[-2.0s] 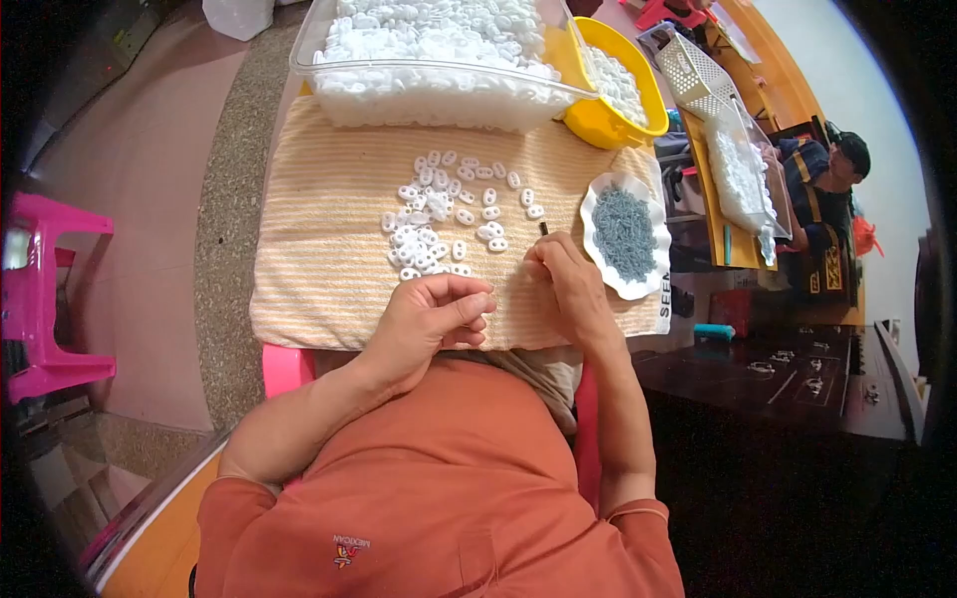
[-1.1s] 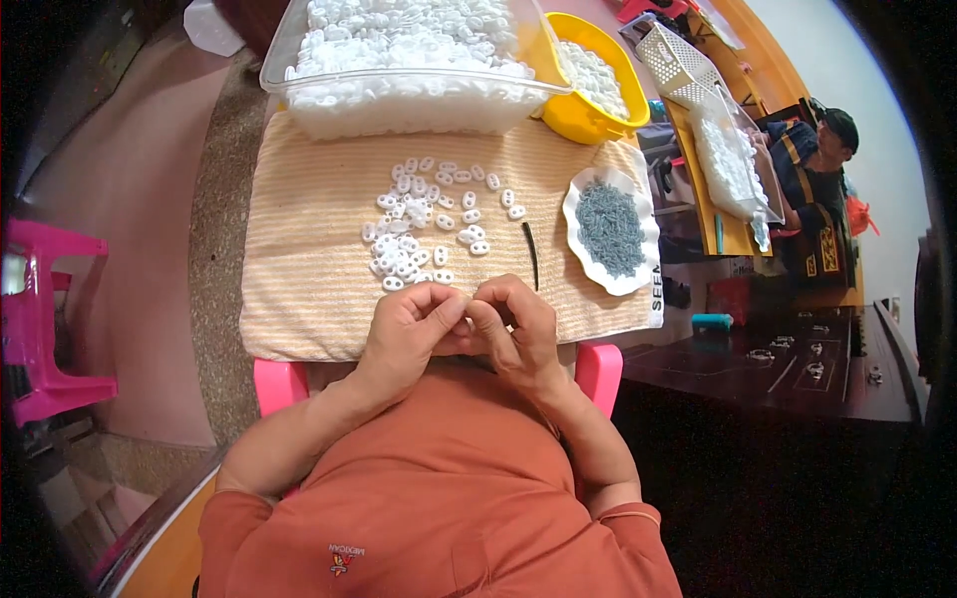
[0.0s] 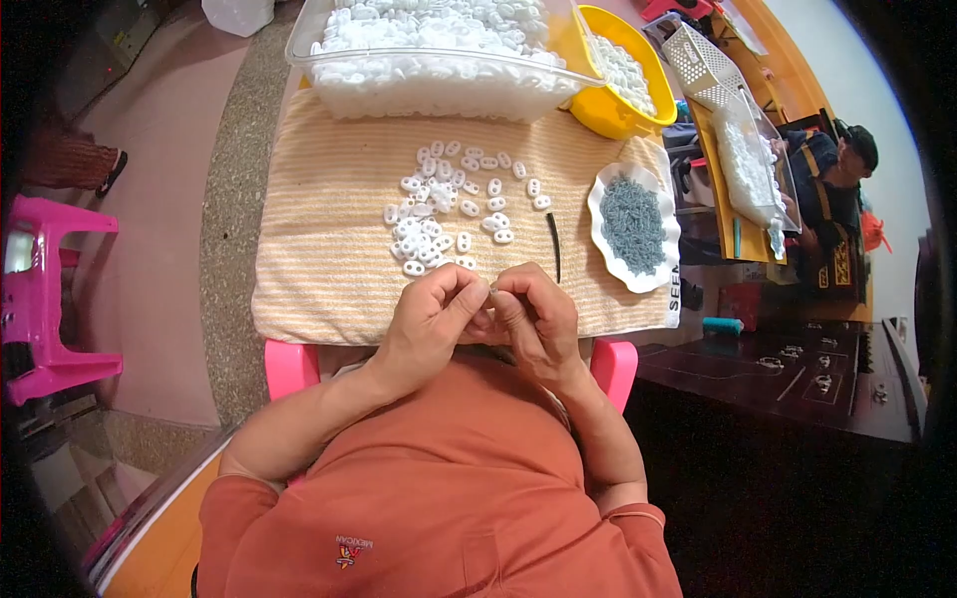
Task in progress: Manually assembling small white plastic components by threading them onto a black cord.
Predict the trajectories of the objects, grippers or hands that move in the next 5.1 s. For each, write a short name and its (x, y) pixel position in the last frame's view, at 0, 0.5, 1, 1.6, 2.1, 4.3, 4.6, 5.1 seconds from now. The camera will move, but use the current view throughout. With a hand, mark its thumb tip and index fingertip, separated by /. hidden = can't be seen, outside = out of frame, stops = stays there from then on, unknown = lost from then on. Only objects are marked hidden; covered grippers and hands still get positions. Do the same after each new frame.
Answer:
tiny gray metal spring: (490, 289) (496, 288) (497, 289) (497, 293) (499, 297) (534, 299) (532, 294) (528, 284)
left hand: (481, 283)/(485, 301) (485, 285)/(488, 301) (491, 292)/(492, 301) (490, 294)/(493, 296) (492, 298)/(491, 309) (522, 300)/(520, 293) (533, 275)/(530, 269) (520, 285)/(518, 279)
right hand: (498, 296)/(502, 294) (507, 291)/(502, 292) (506, 295)/(502, 295) (505, 303)/(509, 289) (508, 306)/(512, 288) (565, 279)/(568, 265) (567, 282)/(570, 270) (555, 294)/(558, 282)

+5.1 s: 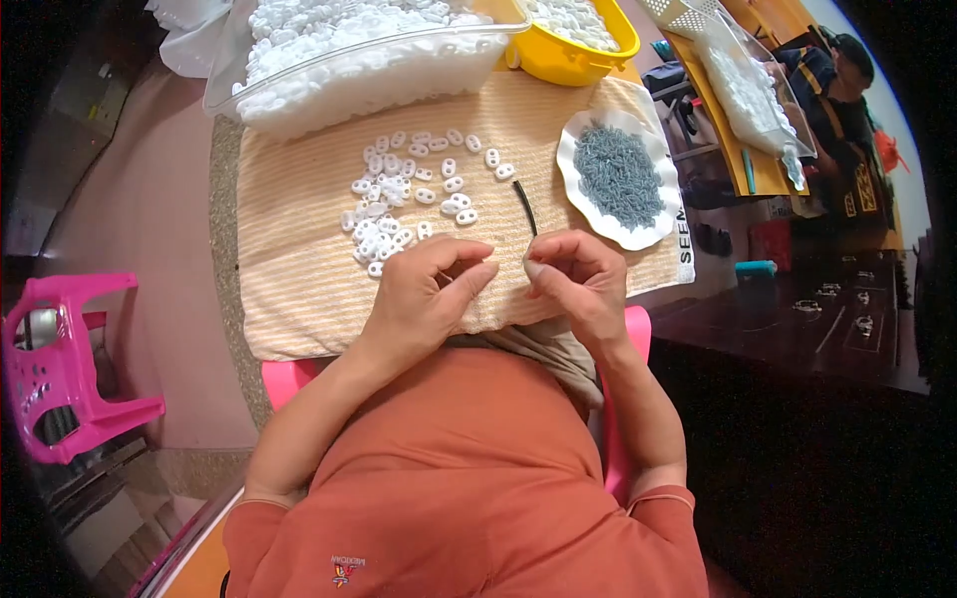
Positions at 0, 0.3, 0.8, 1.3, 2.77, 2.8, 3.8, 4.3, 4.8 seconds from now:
tiny gray metal spring: (498, 265) (505, 281) (499, 279) (497, 277) hidden hidden (477, 243) (438, 212) (409, 189)
left hand: (487, 268)/(487, 260) (495, 286)/(497, 285) (493, 284)/(490, 286) (490, 288)/(487, 282) (494, 279)/(492, 274) (494, 277)/(492, 273) (465, 252)/(463, 245) (430, 222)/(428, 215) (403, 205)/(400, 199)
right hand: (534, 270)/(535, 256) (516, 286)/(517, 274) (509, 283)/(508, 275) (505, 277)/(497, 291) (555, 243)/(555, 232) (555, 245)/(555, 234) (582, 450)/(583, 430) outside (585, 529)/(568, 530)

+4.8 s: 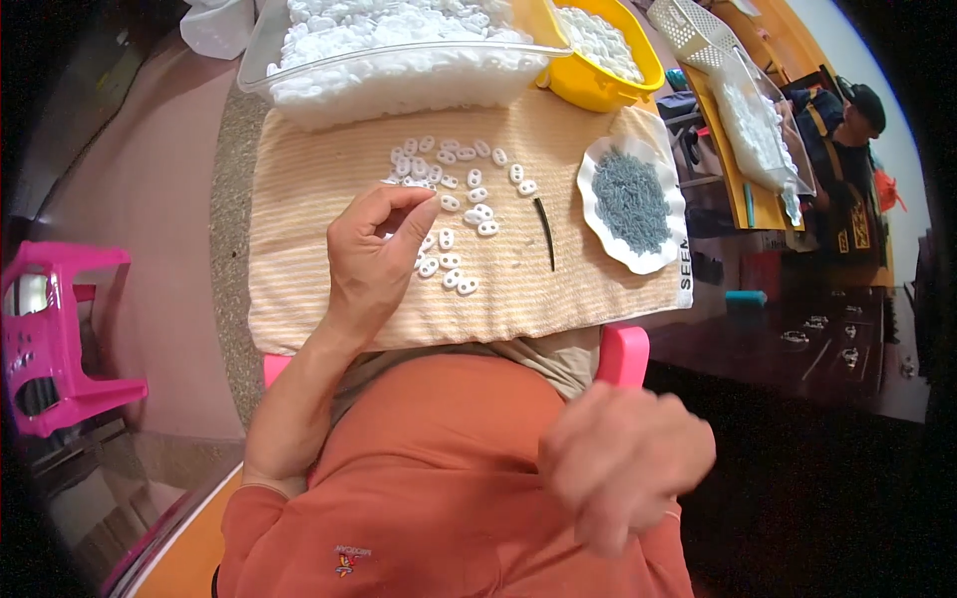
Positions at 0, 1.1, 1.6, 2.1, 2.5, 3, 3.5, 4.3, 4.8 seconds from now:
small white plastic insert: hidden (445, 176) (443, 192) (465, 209) (466, 227) (474, 229) (479, 233) (503, 260) (517, 275)
left hand: (431, 209)/(427, 202) (422, 193)/(418, 181) (430, 194)/(438, 193) (450, 212)/(461, 213) (457, 225)/(461, 219) (467, 232)/(468, 221) (474, 238)/(473, 231) (484, 254)/(488, 244) (506, 283)/(510, 275)
right hand: (623, 515)/(598, 522) (459, 181)/(469, 178) (448, 199)/(446, 198) (474, 219)/(467, 206) (509, 252)/(504, 232) (528, 268)/(523, 263) (532, 278)/(527, 269) (540, 275)/(543, 271) (525, 281)/(523, 279)

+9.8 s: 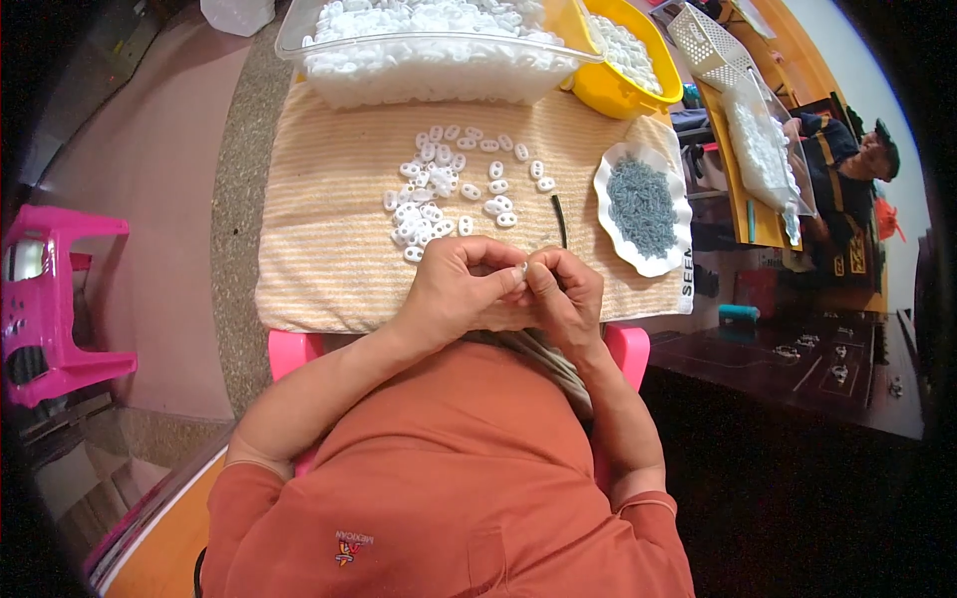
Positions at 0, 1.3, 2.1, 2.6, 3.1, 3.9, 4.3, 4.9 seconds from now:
right hand: (532, 264)/(524, 277) (536, 264)/(524, 276) (534, 261)/(521, 269) (531, 267)/(520, 267) (528, 269)/(521, 270) (532, 267)/(520, 272) (526, 271)/(517, 274) (528, 267)/(516, 259)

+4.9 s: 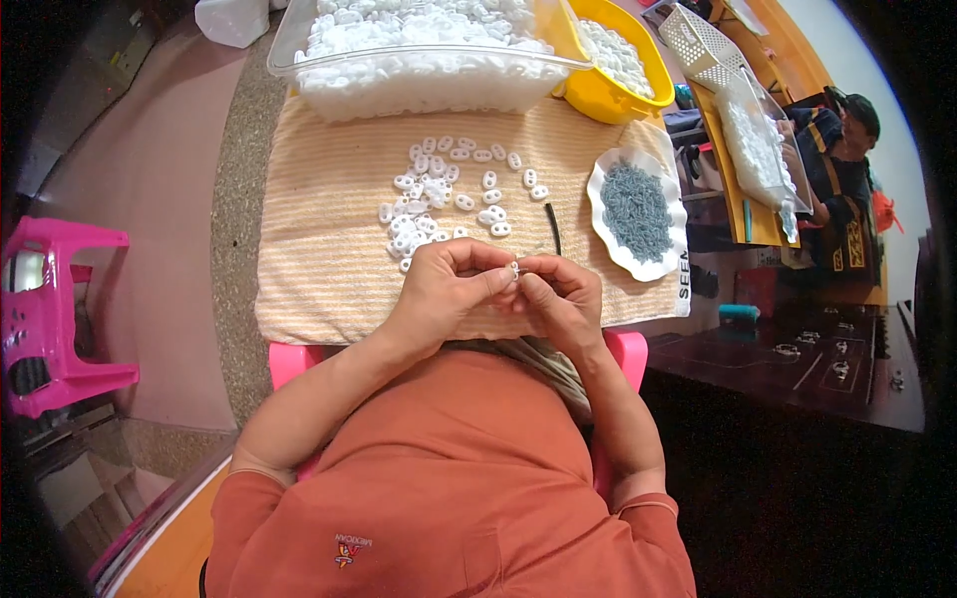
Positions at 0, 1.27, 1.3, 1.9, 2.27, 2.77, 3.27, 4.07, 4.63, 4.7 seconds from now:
white oval two-hole plastic shell: (529, 178) (529, 178) (529, 178) (529, 178) (529, 178) (524, 180) (531, 183) (528, 237) (514, 267) (512, 265)
small white plastic insert: (513, 269) (515, 270) (515, 270) (508, 260) (509, 261) (508, 260) (505, 259) (501, 250) stops
left hand: (508, 272)/(512, 266) (508, 275)/(512, 266) (509, 275)/(512, 266) (502, 264)/(505, 254) (501, 264)/(505, 254) (501, 263)/(503, 253) (499, 260)/(501, 250) (492, 254)/(495, 246) stops
right hand: (524, 276)/(513, 268) (525, 276)/(514, 270) (526, 276)/(515, 270) (557, 203)/(557, 187) (546, 187)/(546, 175) (530, 184)/(531, 177) (537, 188)/(537, 179) (534, 246)/(529, 232) (521, 263)/(509, 249) (522, 264)/(511, 249)

